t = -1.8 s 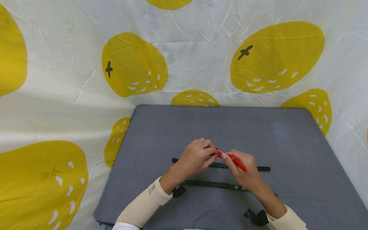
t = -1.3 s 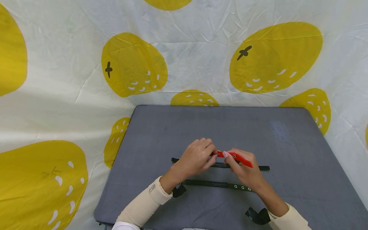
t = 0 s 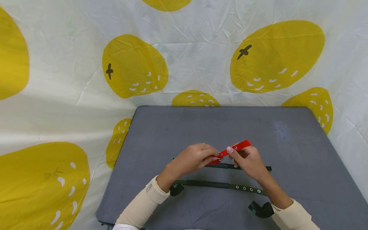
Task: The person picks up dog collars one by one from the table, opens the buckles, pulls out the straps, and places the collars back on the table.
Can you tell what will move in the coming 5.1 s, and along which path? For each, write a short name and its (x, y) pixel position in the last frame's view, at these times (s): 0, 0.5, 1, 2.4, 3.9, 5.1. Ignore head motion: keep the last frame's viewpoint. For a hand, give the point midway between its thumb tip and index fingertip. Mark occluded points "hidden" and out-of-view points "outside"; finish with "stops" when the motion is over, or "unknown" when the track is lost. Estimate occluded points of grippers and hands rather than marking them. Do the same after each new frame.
red dog collar: (220, 157) (216, 159) (215, 162) (218, 165) stops
left hand: (221, 160) (220, 157) (220, 151) (229, 158) (230, 160) (229, 156)
right hand: (233, 154) (231, 156) (230, 159) (231, 160) (234, 161) (240, 159)

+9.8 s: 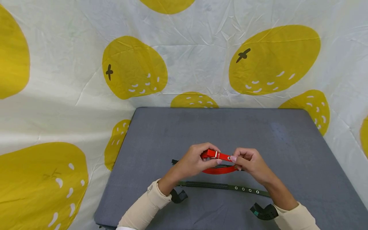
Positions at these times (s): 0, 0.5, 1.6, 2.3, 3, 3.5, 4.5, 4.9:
red dog collar: (219, 171) (219, 170) (219, 167) (218, 168) (219, 166) (219, 162) (221, 155) (221, 155)
left hand: (224, 159) (223, 158) (219, 150) (215, 149) (214, 152) (206, 145) (193, 135) (189, 134)
right hand: (238, 163) (240, 162) (244, 158) (247, 158) (249, 155) (252, 153) (256, 149) (261, 145)

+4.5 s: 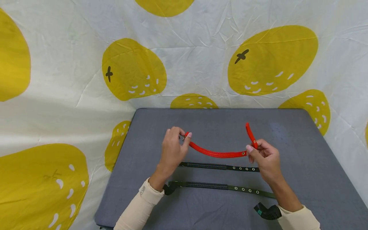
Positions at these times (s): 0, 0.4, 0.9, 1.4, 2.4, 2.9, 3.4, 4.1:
red dog collar: (219, 155) (219, 156) (222, 150) (225, 144) (222, 147) (222, 146) (222, 152) (220, 153)
left hand: (192, 136) (187, 135) (181, 134) (176, 135) (176, 140) (179, 142) (183, 147) (179, 149)
right hand: (254, 150) (258, 146) (265, 140) (271, 139) (270, 144) (273, 145) (274, 148) (270, 155)

